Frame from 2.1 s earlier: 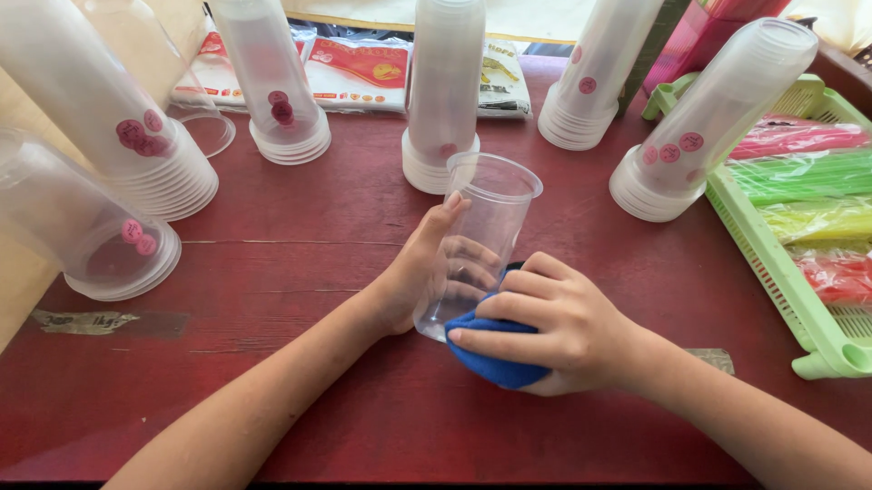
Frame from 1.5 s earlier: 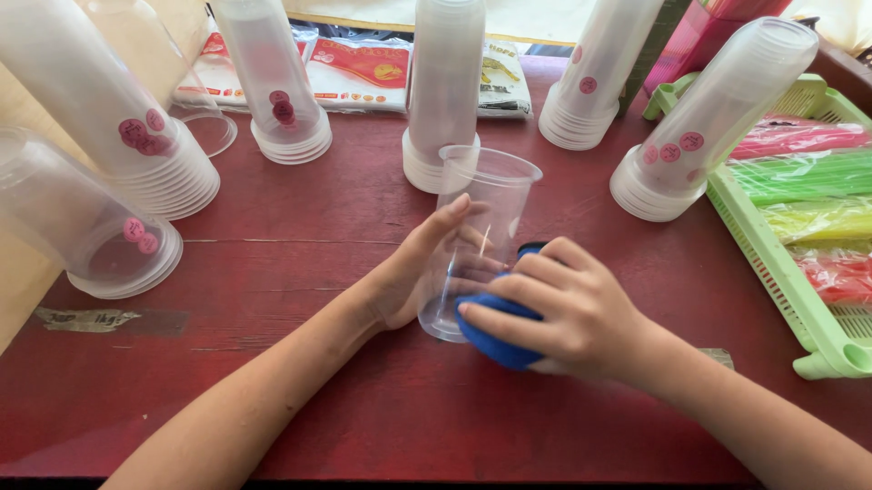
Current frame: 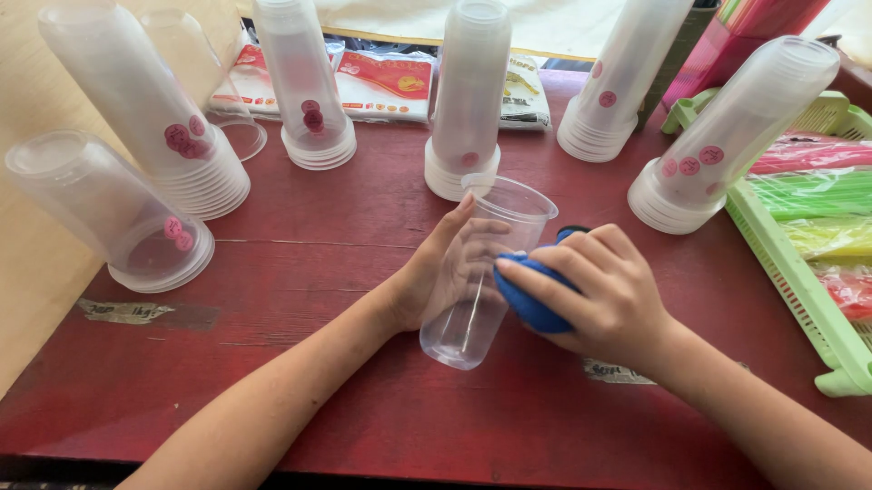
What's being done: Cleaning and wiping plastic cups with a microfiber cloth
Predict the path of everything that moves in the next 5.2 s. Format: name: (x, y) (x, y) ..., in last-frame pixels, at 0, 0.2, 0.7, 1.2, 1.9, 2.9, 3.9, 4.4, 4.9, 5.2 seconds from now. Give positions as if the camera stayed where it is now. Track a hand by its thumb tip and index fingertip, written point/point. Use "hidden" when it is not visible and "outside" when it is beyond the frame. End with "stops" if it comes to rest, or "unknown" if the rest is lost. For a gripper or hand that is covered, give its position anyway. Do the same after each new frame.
clear plastic cup: (482, 274) (481, 266) (478, 266) (472, 259) (478, 265) (503, 250) (494, 268) (497, 263) (500, 263) (507, 268)
blue microfiber cloth: (538, 290) (516, 322) (509, 368) (504, 371) (529, 292) (574, 249) (539, 295) (550, 359) (546, 330) (568, 282)
left hand: (466, 197)/(510, 233) (463, 192)/(506, 226) (458, 190)/(503, 226) (445, 189)/(501, 223) (463, 198)/(507, 227) (490, 188)/(519, 208) (479, 200)/(540, 225) (476, 196)/(529, 248) (471, 196)/(517, 226) (496, 200)/(542, 229)
right hand: (513, 306)/(504, 266) (508, 335)/(480, 305) (476, 397)/(447, 392) (473, 399)/(447, 392) (512, 293)/(493, 271) (549, 253)/(553, 205) (516, 295)/(501, 277) (517, 368)/(496, 342) (513, 335)/(502, 306) (538, 281)/(533, 252)

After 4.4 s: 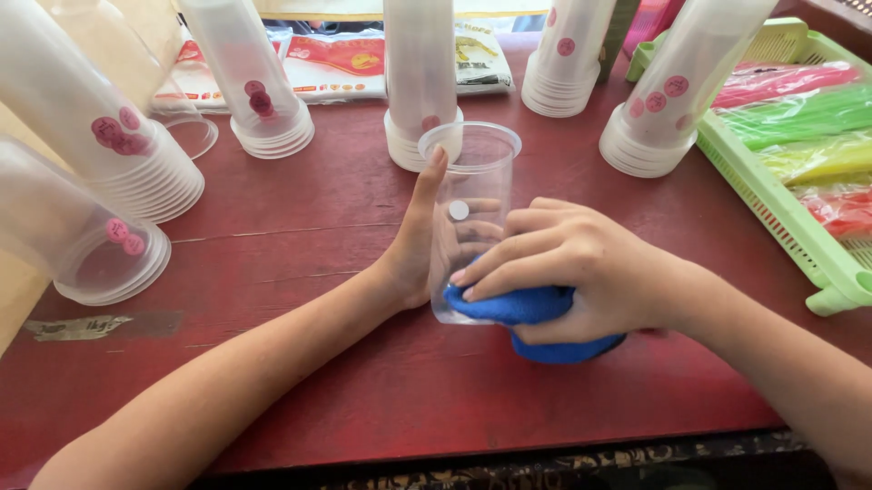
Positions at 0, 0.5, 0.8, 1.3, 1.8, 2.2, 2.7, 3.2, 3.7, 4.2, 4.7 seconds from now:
clear plastic cup: (469, 225) (472, 225) (479, 227) (480, 239) (476, 237) (476, 237) (474, 234) (477, 234) stops
blue microfiber cloth: (531, 310) (523, 280) (540, 227) (548, 188) (533, 231) (531, 286) (524, 335) (504, 354) (507, 268) (552, 200) (562, 190)
left hand: (435, 152)/(501, 206) (432, 157)/(487, 185) (456, 153)/(512, 184) (467, 162)/(499, 195) (460, 157)/(505, 192) (461, 155)/(516, 204) (456, 156)/(495, 198) (447, 148)/(497, 183) (427, 151)/(499, 192) (445, 148)/(517, 211) (448, 156)/(493, 219)
right hand: (499, 326)/(472, 300) (490, 291)/(474, 262) (510, 231)/(500, 200) (524, 173)/(507, 153) (506, 232)/(489, 204) (493, 299)/(472, 271) (488, 350)/(462, 323) (482, 369)/(452, 335) (492, 275)/(467, 244) (523, 194)/(517, 162) (529, 178)/(526, 143)

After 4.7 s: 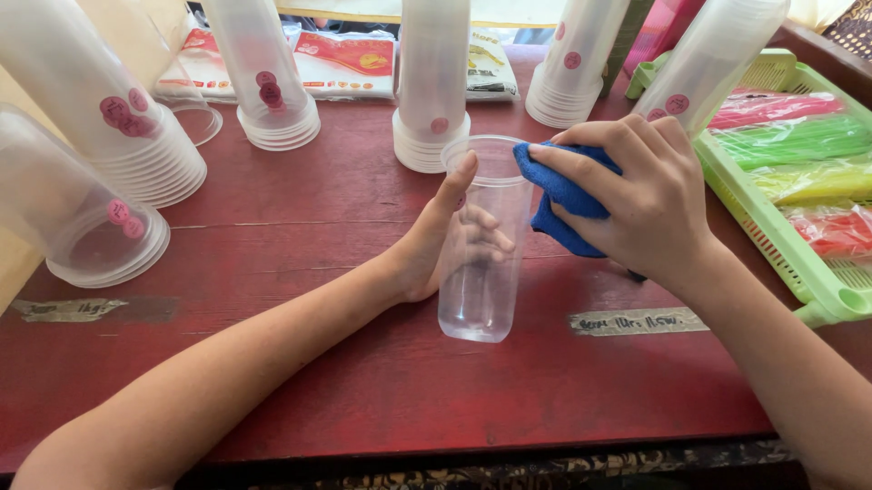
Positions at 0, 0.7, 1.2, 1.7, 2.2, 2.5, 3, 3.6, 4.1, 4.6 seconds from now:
clear plastic cup: (485, 240) (478, 232) (481, 234) (483, 242) (485, 241) (486, 242) (479, 201) (496, 201) (492, 203) (488, 218)
blue microfiber cloth: (570, 195) (532, 291) (543, 290) (545, 218) (538, 342) (581, 306) (663, 121) (576, 171) (540, 171) (549, 178)
left hand: (460, 156)/(498, 221) (433, 151)/(481, 182) (443, 153)/(485, 175) (454, 156)/(511, 228) (456, 154)/(503, 230) (455, 153)/(504, 205) (479, 166)/(466, 90) (544, 243)/(509, 110) (533, 236)/(483, 140) (536, 266)/(505, 154)
right hand: (538, 182)/(538, 147) (498, 295)/(471, 272) (512, 285)/(484, 263) (520, 207)/(514, 180) (504, 354)/(472, 332) (550, 314)/(527, 264) (724, 50)/(734, 74) (620, 158)/(609, 139) (582, 227)/(544, 175) (584, 257)/(532, 212)

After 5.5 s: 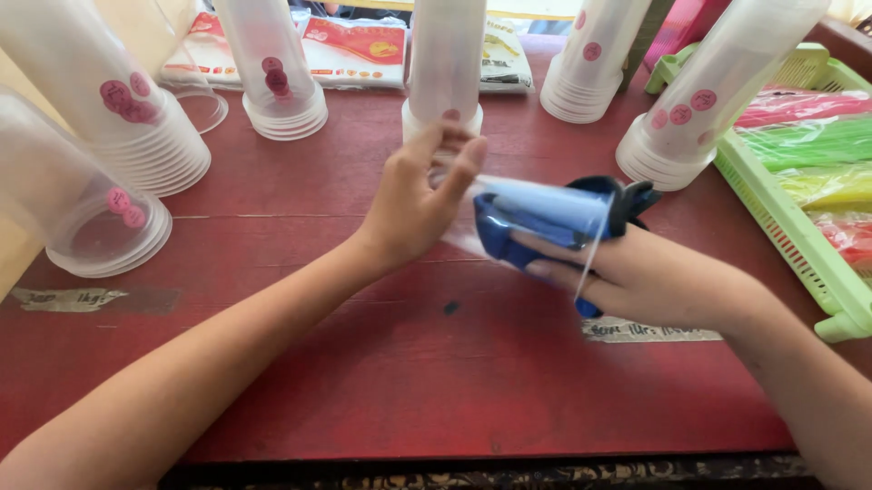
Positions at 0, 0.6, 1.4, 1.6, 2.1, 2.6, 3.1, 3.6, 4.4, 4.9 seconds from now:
clear plastic cup: (520, 229) (481, 195) (498, 225) (501, 230) (513, 220) (513, 209) (500, 190) (498, 219) (461, 138) (473, 161)
blue microfiber cloth: (552, 225) (541, 180) (522, 224) (518, 231) (523, 225) (517, 209) (521, 199) (508, 218) (678, 119) (592, 169)
left hand: (480, 152)/(474, 148) (438, 139)/(434, 181) (436, 159)/(462, 182) (435, 156)/(465, 185) (429, 147)/(463, 167) (450, 128)/(455, 148) (425, 135)/(443, 119) (452, 145)/(455, 172) (370, 99)/(386, 121) (382, 109)/(406, 141)
right hand: (546, 276)/(502, 236) (562, 258)/(547, 217) (577, 258)/(558, 259) (577, 276)/(549, 274) (555, 217)/(545, 217) (559, 247)/(531, 229) (571, 200)/(561, 199) (543, 255)/(533, 250) (745, 88)/(751, 67) (636, 176)/(614, 131)

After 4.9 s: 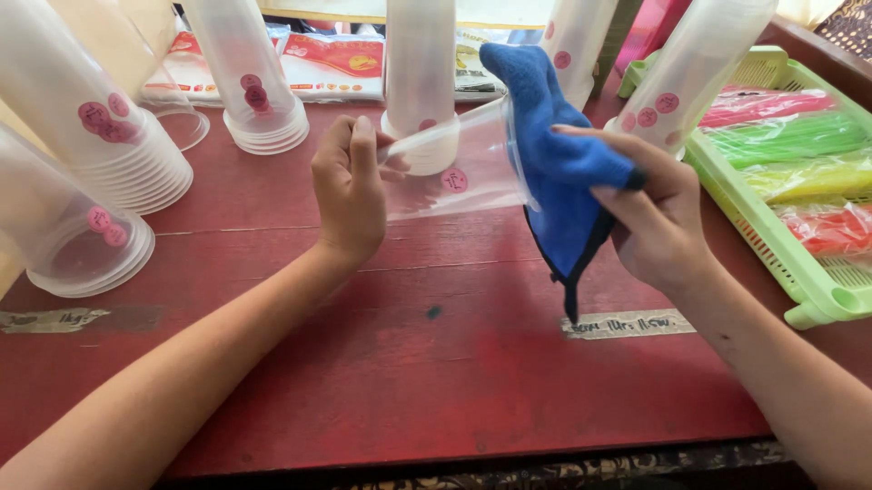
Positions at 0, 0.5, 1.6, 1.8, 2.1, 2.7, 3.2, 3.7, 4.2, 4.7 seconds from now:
clear plastic cup: (450, 166) (454, 178) (475, 212) (476, 219) (481, 238) (498, 266) (518, 277) (530, 288) (525, 274) (526, 269)
blue microfiber cloth: (561, 170) (549, 164) (552, 221) (551, 229) (531, 249) (506, 274) (510, 275) (511, 285) (502, 270) (501, 263)
left hand: (359, 120)/(385, 149) (381, 137)/(399, 165) (424, 158)/(447, 182) (430, 162)/(451, 186) (435, 171)/(450, 202) (461, 192)/(467, 212) (480, 204)/(486, 221) (489, 219)/(504, 212) (474, 193)/(484, 180) (478, 191)/(482, 202)
right hand: (602, 175)/(581, 134) (604, 148)/(579, 152) (566, 244)/(554, 241) (565, 257)/(542, 247) (557, 287)/(534, 278) (516, 300)/(496, 277) (530, 308)/(516, 286) (523, 312)/(505, 286) (515, 317)/(497, 289) (514, 323)/(505, 289)

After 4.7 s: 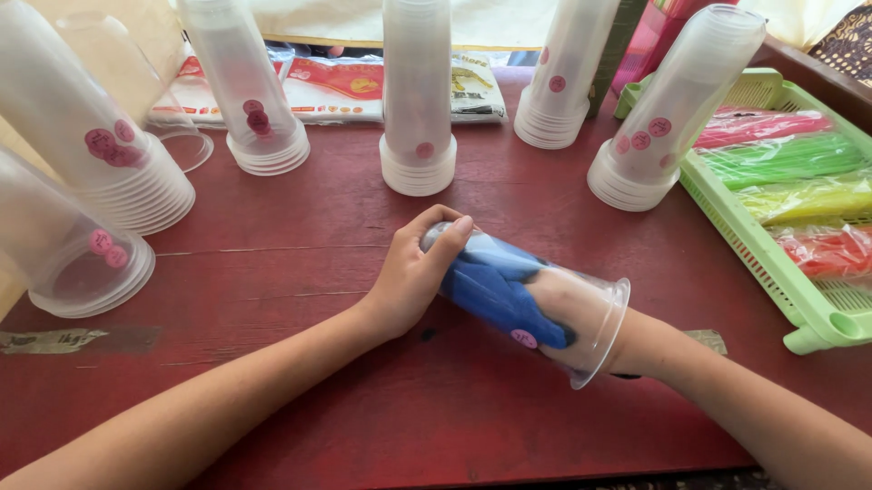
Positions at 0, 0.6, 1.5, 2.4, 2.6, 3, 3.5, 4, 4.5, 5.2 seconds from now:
clear plastic cup: (525, 295) (525, 296) (515, 280) (510, 276) (512, 280) (515, 276) (512, 266) (505, 283) (497, 271) (508, 270)
blue microfiber cloth: (500, 289) (501, 286) (503, 275) (517, 276) (508, 279) (503, 276) (511, 268) (495, 280) (507, 279) (502, 271)
left hand: (476, 219)/(481, 228) (465, 214)/(481, 216) (442, 204)/(469, 215) (421, 211)/(452, 206) (425, 215)/(453, 197) (435, 202)/(451, 222) (402, 206)/(446, 195) (404, 203)/(449, 212) (396, 195)/(443, 208) (431, 193)/(451, 214)
right hand: (513, 350)/(504, 314) (539, 338)/(521, 322) (520, 297)/(513, 275) (530, 342)/(516, 301) (531, 332)/(517, 297) (535, 314)/(518, 287) (535, 301)/(527, 302) (531, 343)/(530, 310) (521, 325)/(498, 276) (538, 319)/(533, 312)

